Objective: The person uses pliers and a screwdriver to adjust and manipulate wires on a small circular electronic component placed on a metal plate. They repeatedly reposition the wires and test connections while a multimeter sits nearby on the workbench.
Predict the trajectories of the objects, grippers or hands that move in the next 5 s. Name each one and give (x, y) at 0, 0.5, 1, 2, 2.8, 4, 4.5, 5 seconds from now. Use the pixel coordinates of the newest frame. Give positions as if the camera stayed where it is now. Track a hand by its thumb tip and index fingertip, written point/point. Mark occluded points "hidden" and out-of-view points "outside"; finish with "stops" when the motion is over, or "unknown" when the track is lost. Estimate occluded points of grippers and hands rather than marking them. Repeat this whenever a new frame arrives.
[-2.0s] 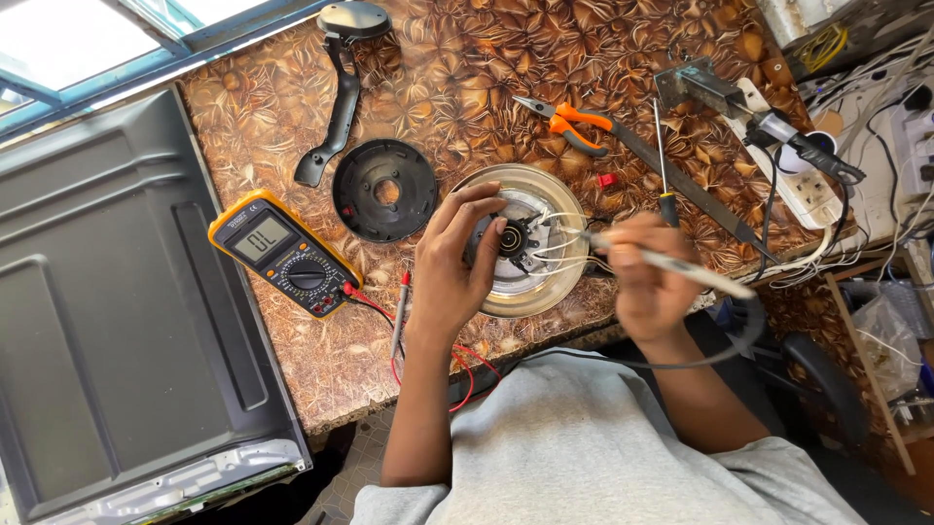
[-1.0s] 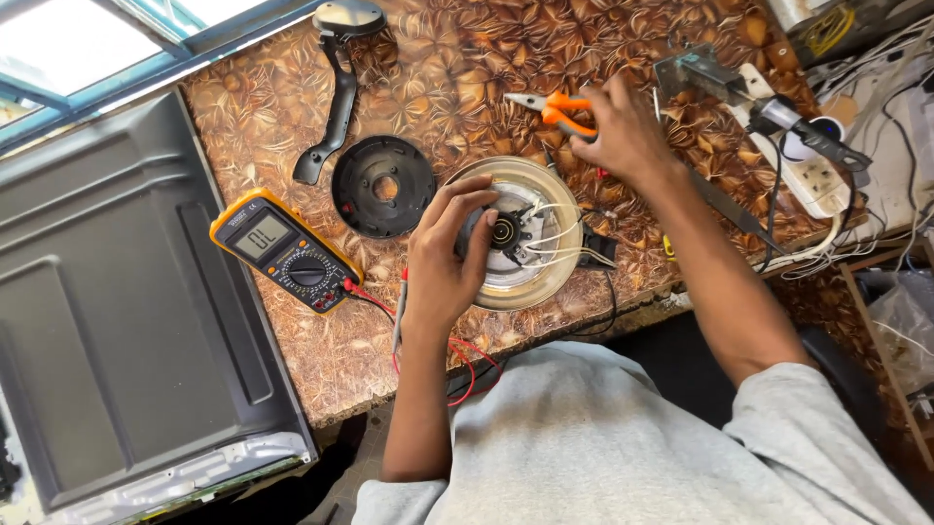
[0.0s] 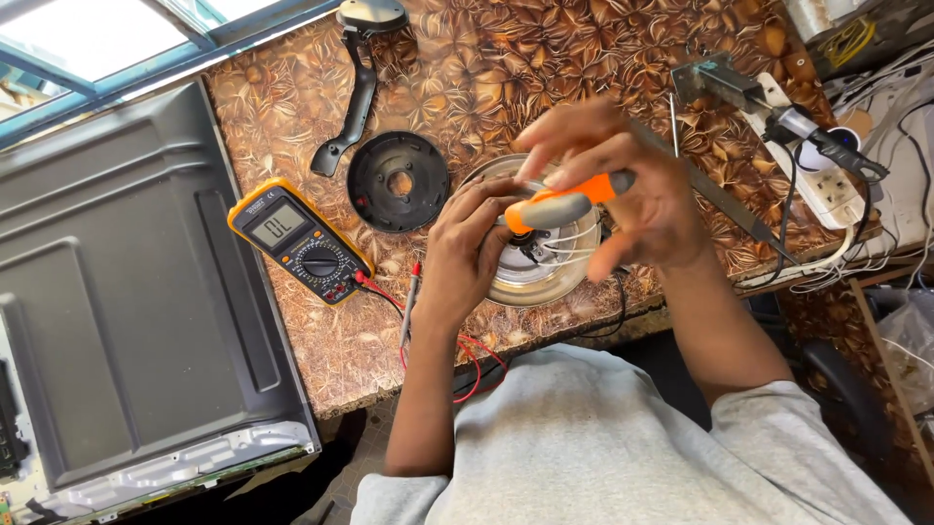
orange and grey long-nose pliers: (552, 207) (560, 241) (622, 216) (543, 222) (618, 220) (548, 192) (530, 209) (564, 225)
left hand: (509, 218)/(528, 203) (511, 221)/(529, 186) (529, 212)/(535, 199) stops
right hand: (604, 275)/(559, 188) (510, 276)/(497, 253) (689, 216)/(655, 196) (569, 225)/(530, 214) (550, 254)/(525, 258) (539, 195)/(519, 162) (526, 211)/(486, 192) (555, 239)/(513, 208)

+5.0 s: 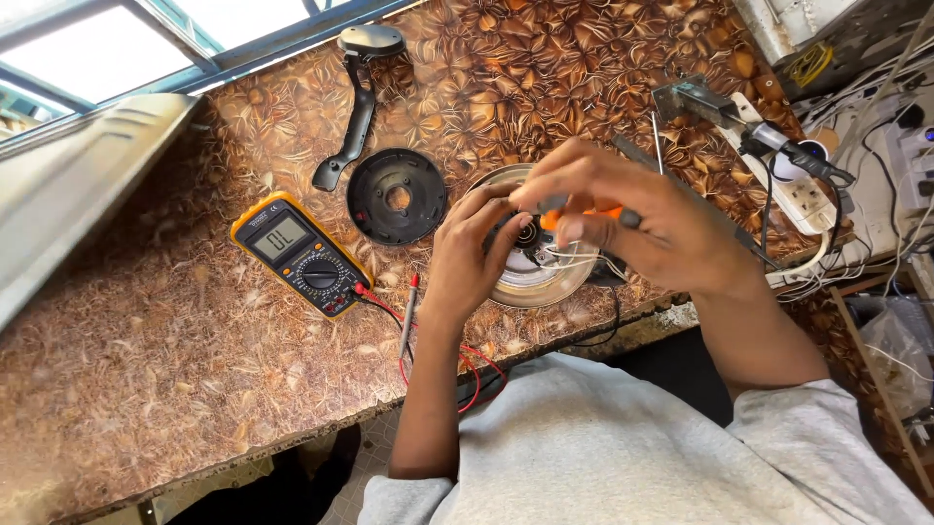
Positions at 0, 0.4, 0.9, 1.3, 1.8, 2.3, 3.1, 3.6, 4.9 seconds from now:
orange and grey long-nose pliers: (566, 216) (566, 205) (564, 193) (564, 190) (556, 195) (546, 196) (610, 232) (601, 205) (640, 213)
right hand: (558, 231)/(519, 203) (559, 215)/(527, 179) (554, 205)/(525, 158) (552, 202)/(528, 151) (544, 206)/(510, 159) (535, 212)/(490, 188) (544, 280)/(529, 277) (566, 247)/(544, 256) (714, 197)/(731, 167)

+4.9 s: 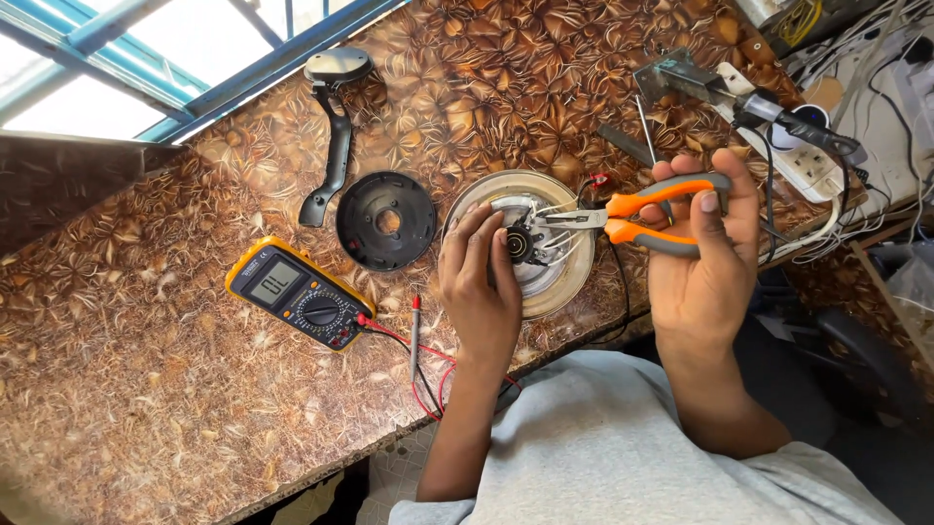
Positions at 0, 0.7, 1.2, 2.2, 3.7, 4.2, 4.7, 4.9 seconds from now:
orange and grey long-nose pliers: (630, 219) (622, 232) (610, 209) (563, 315) (474, 325) (449, 341) (457, 329) hidden
right hand: (705, 197)/(721, 161) (699, 217)/(714, 187) (685, 163)/(690, 133) (531, 214)/(484, 203) (505, 239)/(480, 219) (493, 257)/(461, 224) (494, 252)/(463, 253) (570, 243)/(517, 235)

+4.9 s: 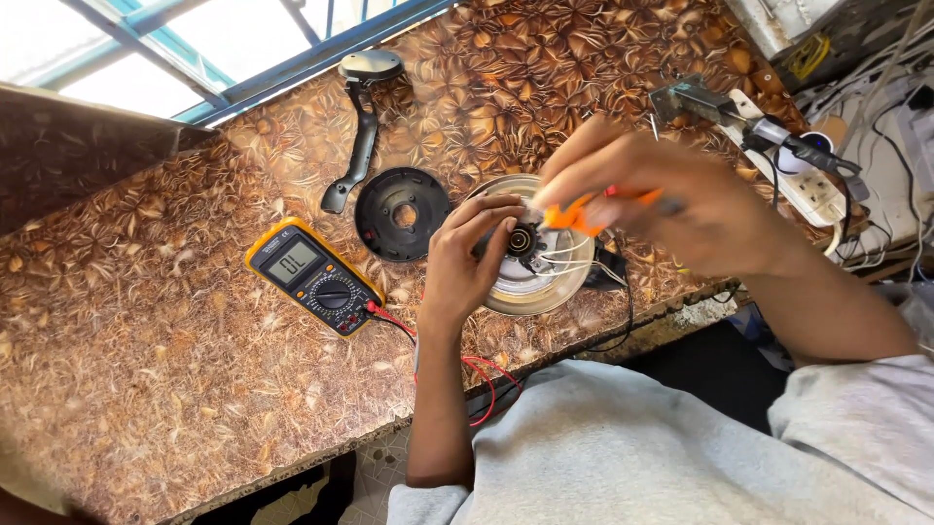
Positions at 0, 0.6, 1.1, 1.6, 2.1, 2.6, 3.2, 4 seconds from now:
orange and grey long-nose pliers: (587, 214) (646, 144) (588, 132) (574, 137) stops
grey test probe with black lead: hidden (603, 204) (603, 204) (623, 198) (644, 192) (665, 270) (624, 265) (615, 281)
right hand: (594, 210)/(545, 204) (665, 121)/(667, 111) (602, 120)/(597, 115) (582, 204)/(585, 187) (649, 184)/(632, 174) (654, 265)/(631, 241) (588, 252)/(589, 247) (582, 264)/(580, 260)

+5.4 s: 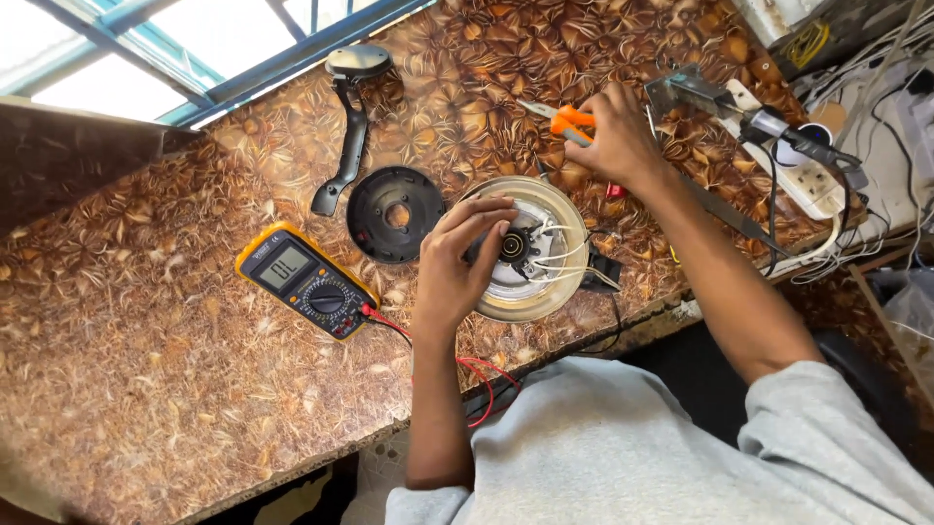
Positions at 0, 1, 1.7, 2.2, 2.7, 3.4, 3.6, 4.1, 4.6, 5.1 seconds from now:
orange and grey long-nose pliers: (569, 122) (610, 288) (598, 284) (599, 288) (591, 284) (595, 288) (593, 288) (601, 292) (609, 274) (598, 282)
right hand: (567, 146)/(584, 115) (653, 316)/(596, 312) (648, 330)/(596, 302) (647, 319)/(601, 295) (639, 312)/(591, 292) (643, 310)/(595, 290) (640, 311)/(595, 290) (649, 309)/(606, 294) (643, 279)/(601, 275) (633, 308)/(597, 277)

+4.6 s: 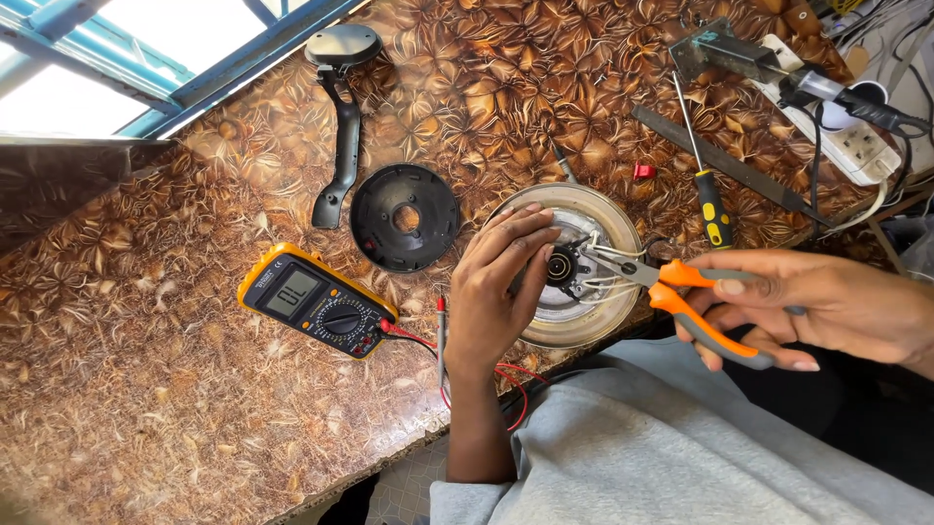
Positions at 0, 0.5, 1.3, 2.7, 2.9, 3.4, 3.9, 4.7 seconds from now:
orange and grey long-nose pliers: (683, 292) (678, 307) (604, 238) (606, 275) (600, 248) (638, 271) (613, 291) (627, 271)
left hand: (547, 248)/(561, 234) (551, 241)/(566, 230) (569, 252)/(559, 214) (563, 256)/(561, 233) (558, 257)/(556, 235) (563, 258)/(570, 247) stops
right hand: (713, 289)/(654, 279) (714, 330)/(655, 285) (573, 246)/(558, 214) (607, 277)/(555, 266) (600, 278)/(549, 275) (642, 280)/(585, 272) (643, 337)/(572, 325) (627, 273)/(584, 290)

